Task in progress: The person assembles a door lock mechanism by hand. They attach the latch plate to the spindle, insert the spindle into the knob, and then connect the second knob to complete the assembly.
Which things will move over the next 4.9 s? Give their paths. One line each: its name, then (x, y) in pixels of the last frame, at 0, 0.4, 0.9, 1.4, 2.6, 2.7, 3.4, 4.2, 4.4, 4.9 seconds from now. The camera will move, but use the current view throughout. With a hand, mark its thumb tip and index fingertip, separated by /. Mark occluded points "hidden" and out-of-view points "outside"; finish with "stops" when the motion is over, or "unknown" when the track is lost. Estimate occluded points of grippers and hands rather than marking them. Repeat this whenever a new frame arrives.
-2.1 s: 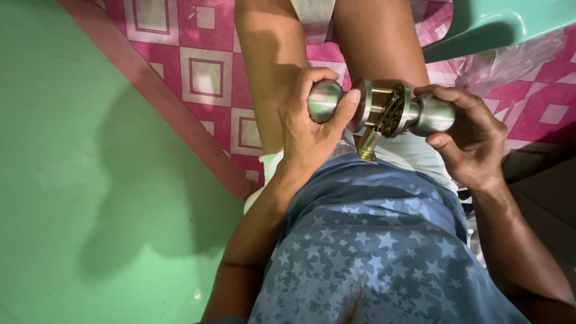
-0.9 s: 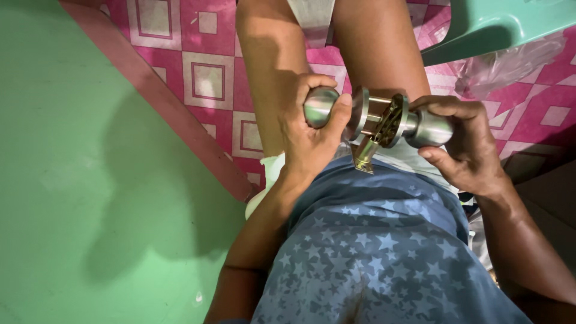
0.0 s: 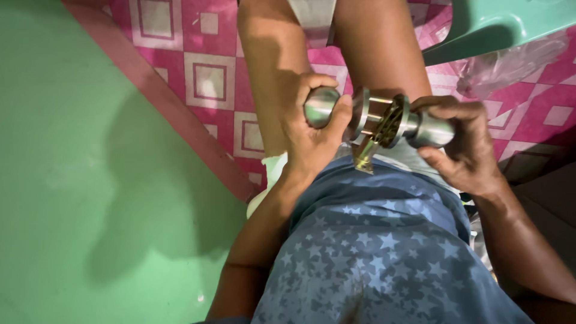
steel door knob with spindle: (333, 109) (321, 104) (334, 113) (323, 102) (340, 126) (343, 128) (320, 100) (318, 94) stops
steel door knob with turn button: (422, 127) (415, 121) (415, 107) (414, 106) (427, 129) (428, 126) (415, 88) (409, 77) (405, 76) (406, 84)
brass door latch with faceplate: (370, 148) (364, 140) (381, 137) (375, 134) (384, 156) (387, 155) (373, 122) (370, 112) (366, 111) (364, 118)
left hand: (348, 97)/(333, 86) (336, 96)/(325, 85) (350, 112)/(330, 93) (339, 94)/(323, 82) (346, 116)/(337, 98) (354, 124)/(343, 100) (328, 101)/(315, 81) (330, 99)/(314, 75) (330, 99)/(315, 76) (323, 99)/(313, 75)
right hand: (418, 152)/(439, 113) (414, 149)/(433, 103) (445, 96)/(424, 89) (438, 109)/(426, 88) (451, 121)/(439, 104) (461, 115)/(439, 105) (452, 83)/(446, 70) (449, 65)/(429, 71) (443, 68)/(419, 66) (439, 78)/(425, 78)

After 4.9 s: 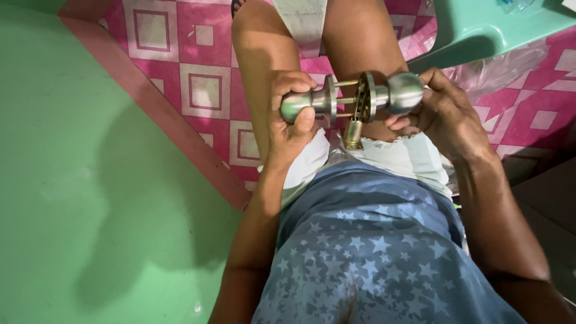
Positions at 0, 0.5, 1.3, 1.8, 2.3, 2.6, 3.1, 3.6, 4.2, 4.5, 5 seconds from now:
steel door knob with spindle: (307, 104) (299, 101) (311, 109) (327, 125) (326, 121) (324, 119) (307, 107) (311, 112) (313, 109) (313, 109) (320, 111)
steel door knob with turn button: (395, 94) (390, 106) (413, 101) (425, 109) (415, 108) (414, 108) (405, 107) (407, 119) (407, 116) (404, 116) (413, 114)
brass door latch with faceplate: (356, 127) (347, 133) (367, 137) (377, 148) (366, 144) (366, 144) (358, 138) (361, 147) (361, 144) (364, 140) (373, 142)
left hand: (315, 110)/(305, 87) (297, 102)/(297, 84) (317, 106)/(310, 92) (336, 127)/(323, 102) (339, 126)/(325, 98) (335, 119)/(324, 95) (308, 103)/(305, 88) (315, 107)/(313, 95) (314, 99)/(313, 90) (314, 95)/(314, 93) (321, 99)/(322, 95)
right hand: (425, 88)/(413, 88) (417, 114)/(423, 105) (445, 108)/(451, 96) (458, 98)/(446, 108) (440, 106)/(432, 109) (432, 113)/(442, 116) (426, 114)/(432, 102) (429, 115)/(426, 106) (431, 126)/(433, 111) (391, 141)/(413, 91) (406, 125)/(413, 93)

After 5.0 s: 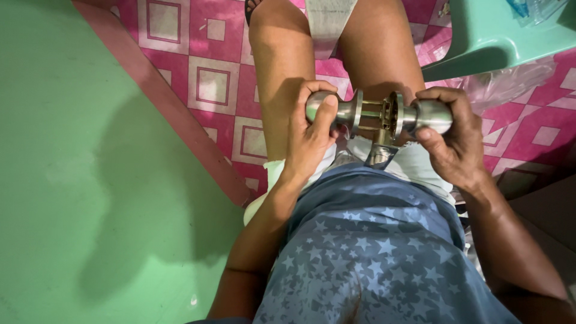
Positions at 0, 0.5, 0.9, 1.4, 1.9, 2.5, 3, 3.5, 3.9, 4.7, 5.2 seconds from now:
steel door knob with spindle: (331, 110) (327, 110) (345, 114) (357, 107) (325, 115) (316, 113) (315, 114) (300, 107) (298, 106) (310, 103) (283, 103)
steel door knob with turn button: (423, 118) (414, 117) (419, 111) (415, 113) (387, 128) (391, 129) (384, 127) (375, 136) (365, 139) (355, 139) (338, 156)
brass door latch with faceplate: (382, 144) (380, 138) (406, 141) (412, 140) (387, 142) (369, 140) (374, 142) (324, 136) (312, 137) (299, 125) (285, 152)
left hand: (333, 98)/(334, 94) (328, 97)/(328, 92) (353, 136)/(336, 85) (362, 132)/(335, 100) (349, 133)/(348, 102) (341, 123)/(339, 96) (345, 129)/(339, 99) (306, 119)/(321, 96) (295, 120)/(316, 103) (294, 107)/(322, 97) (274, 126)/(292, 106)
right hand: (416, 129)/(424, 97) (405, 134)/(419, 101) (422, 122)/(422, 98) (416, 119)/(410, 98) (404, 134)/(392, 115) (376, 151)/(384, 116) (372, 146)/(376, 129) (394, 152)/(409, 141) (392, 151)/(401, 155) (387, 154)/(383, 156) (363, 188)/(382, 173)

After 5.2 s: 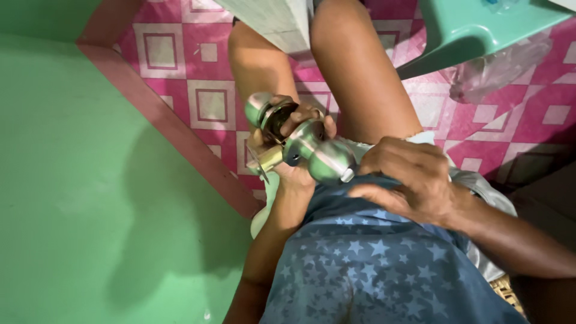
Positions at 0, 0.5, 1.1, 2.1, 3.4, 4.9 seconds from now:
steel door knob with spindle: (265, 111) (249, 120) (258, 112) (252, 110) (281, 138) (278, 132)
steel door knob with turn button: (323, 157) (328, 159) (326, 147) (341, 142) (365, 146) (369, 138)
brass door latch with faceplate: (272, 157) (280, 166) (277, 155) (289, 155) (332, 172) (326, 165)
left hand: (258, 134)/(274, 112) (258, 152)/(263, 116) (258, 134)/(265, 112) (264, 139)/(270, 108) (317, 172)/(321, 134) (312, 158)/(309, 127)
right hand: (350, 186)/(367, 169) (354, 178)/(358, 179) (351, 169)/(363, 161) (367, 155)/(376, 137) (368, 166)/(362, 127) (374, 150)/(365, 121)

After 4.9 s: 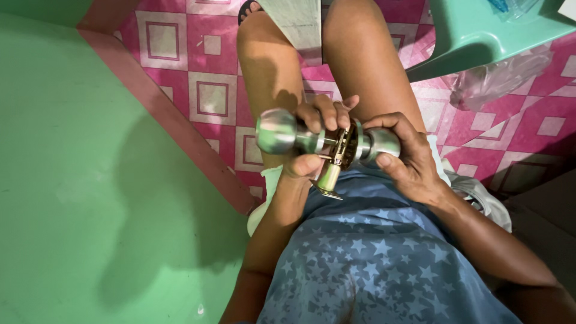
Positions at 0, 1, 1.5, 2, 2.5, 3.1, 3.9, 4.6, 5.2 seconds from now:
steel door knob with spindle: (286, 134) (282, 127) (284, 112) (287, 117) (283, 120) (273, 112) (271, 120) (274, 125) (279, 115)
steel door knob with turn button: (374, 144) (369, 144) (369, 133) (373, 138) (371, 139) (361, 137) (367, 142) (366, 141) (372, 137)
brass door latch with faceplate: (332, 169) (328, 165) (326, 152) (330, 157) (331, 157) (310, 153) (320, 163) (322, 166) (329, 156)
left hand: (318, 162)/(317, 130) (313, 151)/(311, 120) (311, 123)/(312, 101) (315, 135)/(315, 104) (311, 139)/(312, 112) (286, 125)/(289, 107) (296, 141)/(296, 114) (303, 149)/(301, 117) (306, 131)/(308, 106)
right hand: (380, 156)/(371, 126) (373, 151)/(369, 127) (359, 152)/(374, 114) (367, 151)/(377, 118) (373, 143)/(369, 124) (378, 159)/(402, 121) (390, 148)/(392, 149) (390, 147)/(391, 155) (359, 166)/(387, 115)

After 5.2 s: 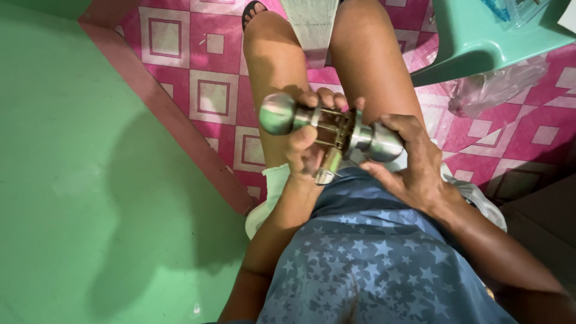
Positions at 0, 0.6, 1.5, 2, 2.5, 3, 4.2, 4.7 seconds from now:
steel door knob with spindle: (286, 115) (294, 129) (296, 142) (301, 149) (301, 140) (288, 138) (297, 115) (314, 132)
steel door knob with turn button: (376, 140) (381, 143) (382, 147) (388, 153) (399, 150) (409, 149) (395, 171) (388, 176)
brass door latch with faceplate: (334, 157) (345, 165) (346, 176) (352, 183) (358, 178) (340, 172) (310, 147) (372, 142)
left hand: (313, 131)/(315, 107) (329, 154)/(329, 120) (335, 169)/(331, 136) (340, 180)/(339, 148) (339, 169)/(346, 117) (319, 161)/(330, 120) (280, 125)/(318, 111) (359, 140)/(341, 108)
right hand: (362, 169)/(392, 119) (384, 154)/(376, 128) (364, 168)/(390, 130) (390, 165)/(377, 134) (386, 168)/(402, 126) (398, 164)/(420, 125) (399, 191)/(402, 151) (359, 184)/(387, 137)

